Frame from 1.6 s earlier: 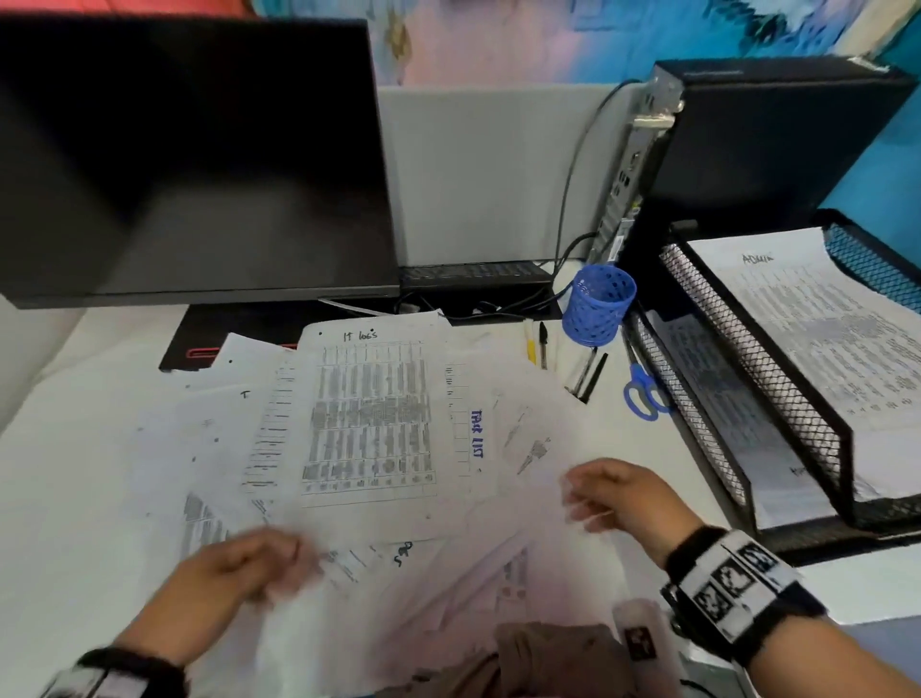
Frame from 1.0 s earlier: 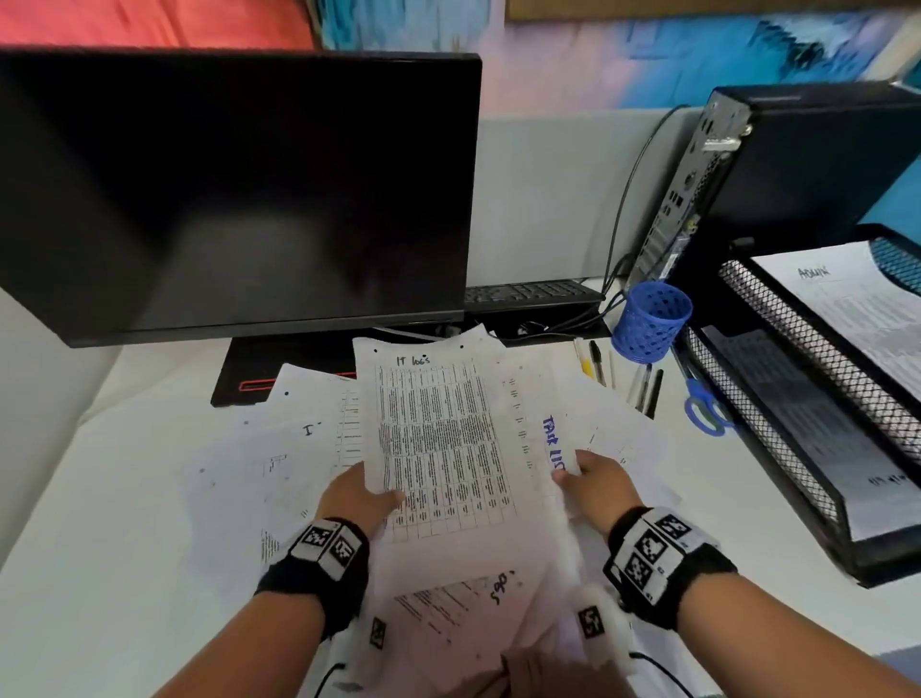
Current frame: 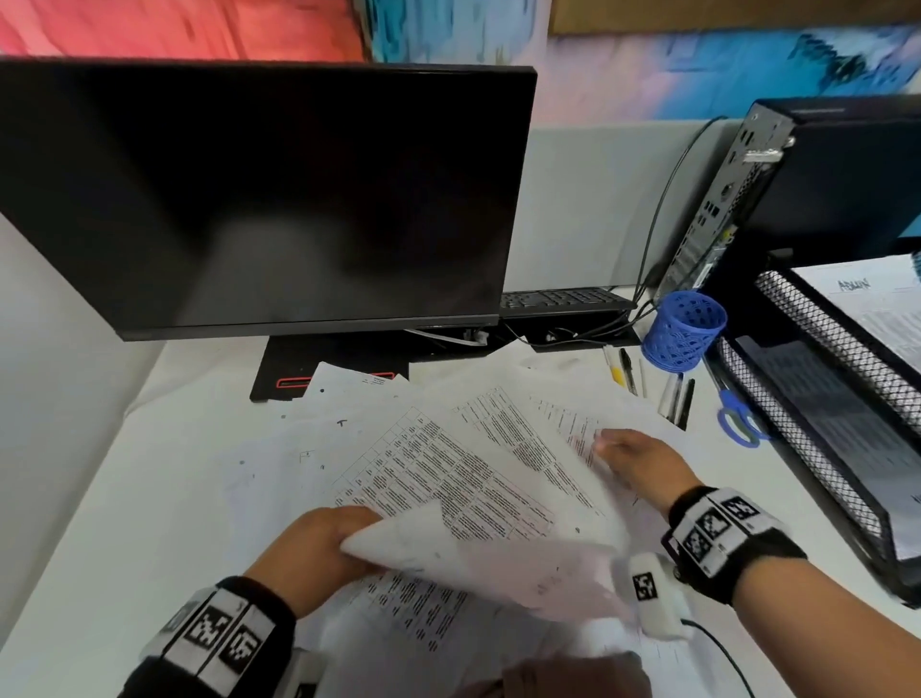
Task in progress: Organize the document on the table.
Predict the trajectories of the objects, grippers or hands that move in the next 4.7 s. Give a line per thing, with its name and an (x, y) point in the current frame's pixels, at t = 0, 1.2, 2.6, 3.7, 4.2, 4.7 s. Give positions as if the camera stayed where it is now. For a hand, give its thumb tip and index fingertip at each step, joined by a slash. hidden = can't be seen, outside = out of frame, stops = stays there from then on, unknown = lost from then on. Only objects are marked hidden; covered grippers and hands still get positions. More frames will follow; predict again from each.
stack of printed papers labeled IT: (468, 504) (377, 471) (465, 542) (501, 502) (527, 471) (530, 475)
left hand: (403, 572)/(412, 545) (308, 446)/(307, 431) (399, 559)/(387, 530) (451, 504)/(443, 471) (323, 530)/(258, 490) (298, 505)/(261, 451)
right hand: (594, 443)/(593, 436) (578, 500)/(561, 484) (561, 471)/(589, 498) (572, 500)/(574, 490) (588, 491)/(599, 499) (614, 478)/(609, 487)

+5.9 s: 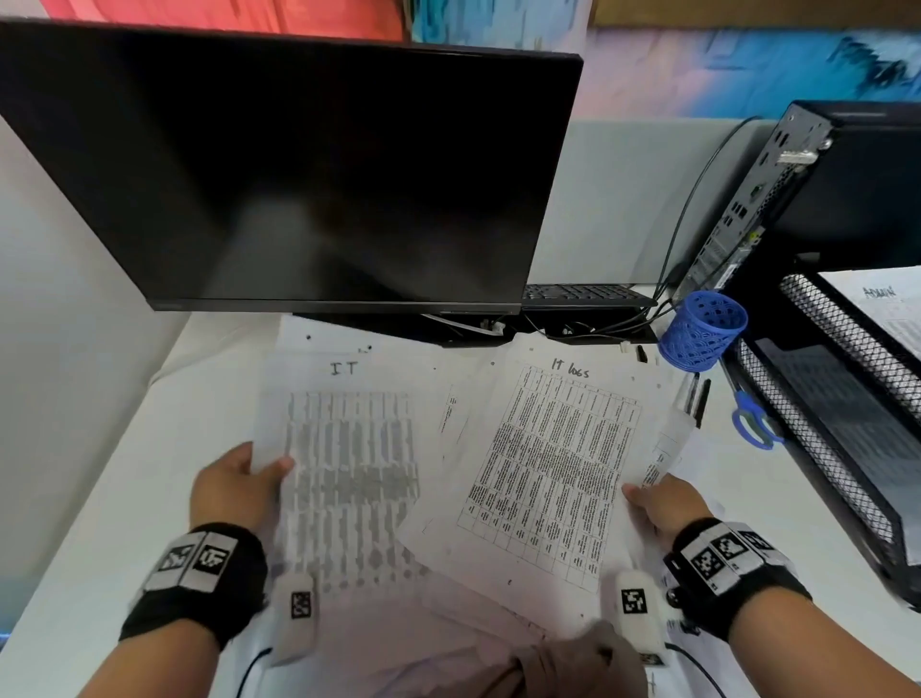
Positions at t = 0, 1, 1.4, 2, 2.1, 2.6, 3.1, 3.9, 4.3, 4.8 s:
stack of printed papers labeled IT: (460, 475) (478, 426) (498, 501) (495, 523) (482, 513) (471, 468) (499, 384) (521, 362) (507, 363) (516, 365)
left hand: (286, 453)/(283, 453) (414, 382)/(397, 360) (448, 479)/(447, 459) (450, 518)/(441, 483) (434, 497)/(420, 468) (393, 410)/(369, 388) (417, 296)/(416, 269) (460, 362)/(447, 316) (450, 335)/(441, 318) (438, 338)/(439, 303)
right hand: (620, 488)/(629, 501) (590, 453)/(580, 445) (622, 487)/(611, 478) (616, 474)/(616, 457) (624, 485)/(621, 476) (626, 399)/(586, 403) (600, 342)/(612, 299) (655, 233)/(655, 237) (594, 274)/(606, 226) (604, 324)/(627, 286)

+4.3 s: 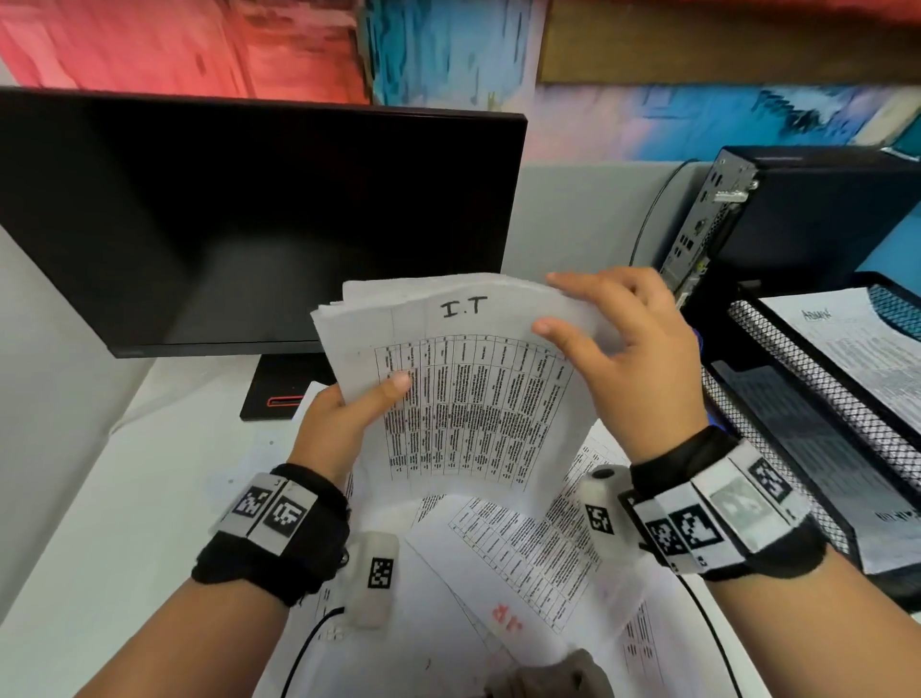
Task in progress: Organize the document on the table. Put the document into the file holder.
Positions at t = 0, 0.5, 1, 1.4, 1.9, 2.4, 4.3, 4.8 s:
stack of printed papers labeled IT: (468, 403) (479, 403) (490, 405) (500, 406) (572, 489) hidden (820, 469) (820, 469)
left hand: (412, 376)/(406, 359) (402, 379)/(402, 345) (440, 409)/(422, 380) (445, 432)/(441, 423) (536, 501)/(521, 485) unknown
right hand: (543, 317)/(552, 272) (559, 360)/(581, 322) (559, 400)/(580, 355) (577, 432)/(579, 397) (680, 542)/(662, 522) unknown

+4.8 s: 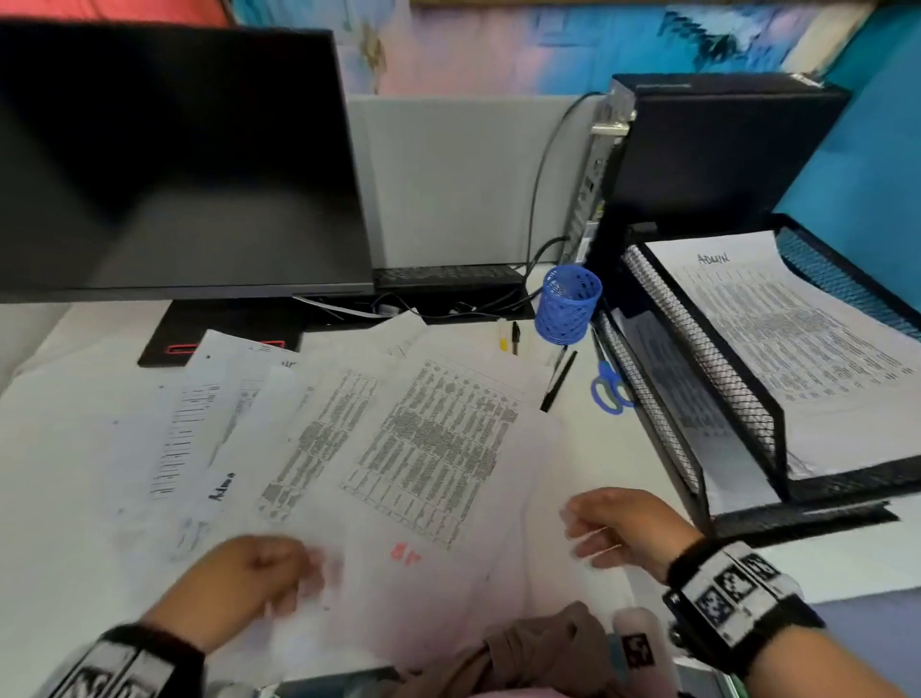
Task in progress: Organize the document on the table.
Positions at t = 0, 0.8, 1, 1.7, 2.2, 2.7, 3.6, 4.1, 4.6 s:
stack of printed papers with red HR mark: (429, 458) (423, 440) (412, 428) (319, 420) (314, 466) (308, 526) (401, 539) (345, 476) (338, 510)

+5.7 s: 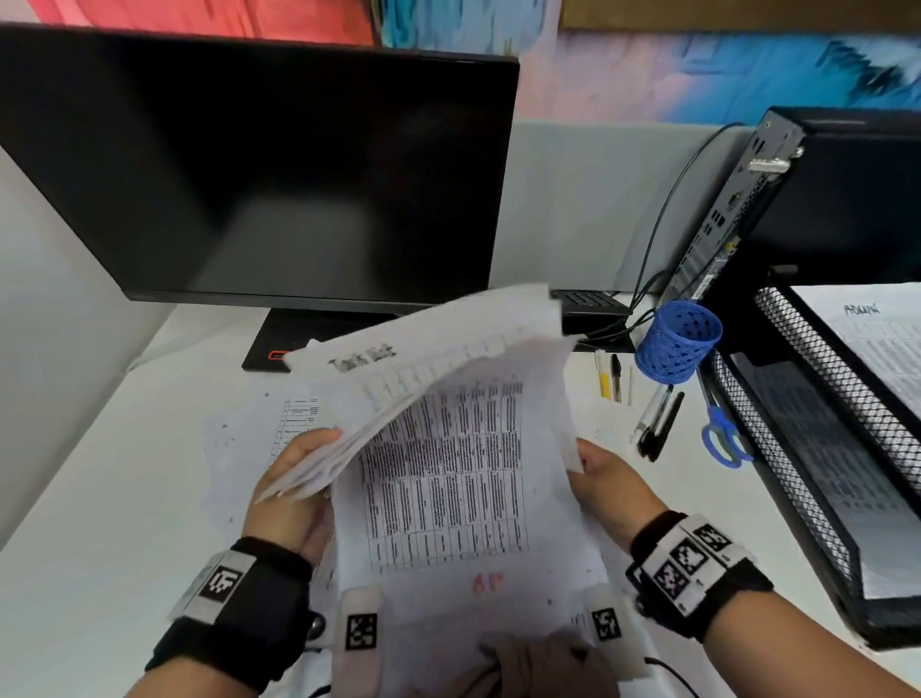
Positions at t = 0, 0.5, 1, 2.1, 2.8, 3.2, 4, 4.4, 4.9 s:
stack of printed papers with red HR mark: (446, 468) (472, 382) (477, 382) (484, 366) (492, 359) (494, 384) (593, 486) (586, 494) (505, 476)
left hand: (340, 447)/(346, 436) (364, 352)/(348, 311) (405, 368)/(367, 316) (407, 367)/(402, 347) (411, 382)/(399, 353) (411, 409)/(425, 381) (346, 476)/(339, 473) (396, 493)/(389, 481) (412, 503)/(405, 484)
right hand: (542, 462)/(532, 445) (574, 373)/(564, 357) (590, 312)/(617, 273) (600, 255)/(608, 216) (567, 388)/(565, 366) (575, 397)/(571, 371) (663, 526)/(649, 500) (657, 524)/(643, 501) (564, 495)/(555, 478)

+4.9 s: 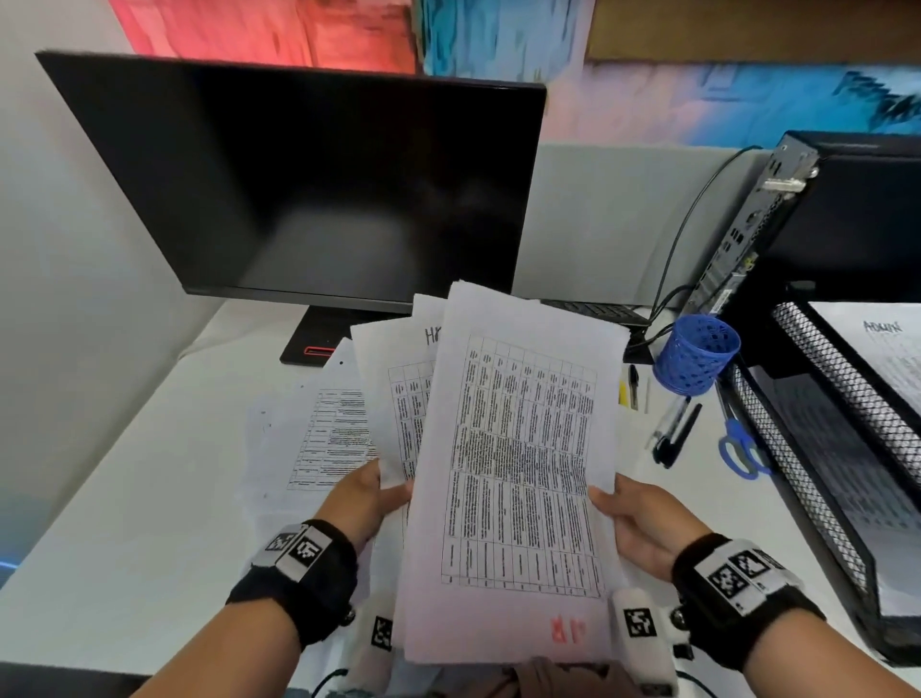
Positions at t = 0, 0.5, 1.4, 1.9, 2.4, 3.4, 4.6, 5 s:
stack of printed papers with red HR mark: (521, 468) (560, 477) (581, 489) (582, 491) (581, 489) (577, 485) (519, 493) (488, 496)
left hand: (432, 486)/(426, 471) (418, 497)/(419, 453) (379, 441)/(360, 386) (396, 432)/(390, 380) (380, 490)/(375, 472) (399, 494)/(366, 488) (411, 480)/(372, 448) (418, 520)/(408, 496)
right hand: (577, 489)/(569, 474) (626, 497)/(618, 482) (637, 513)/(636, 495) (645, 517)/(638, 499) (646, 514)/(640, 496) (643, 512)/(638, 495) (588, 510)/(594, 505) (558, 494)/(571, 500)

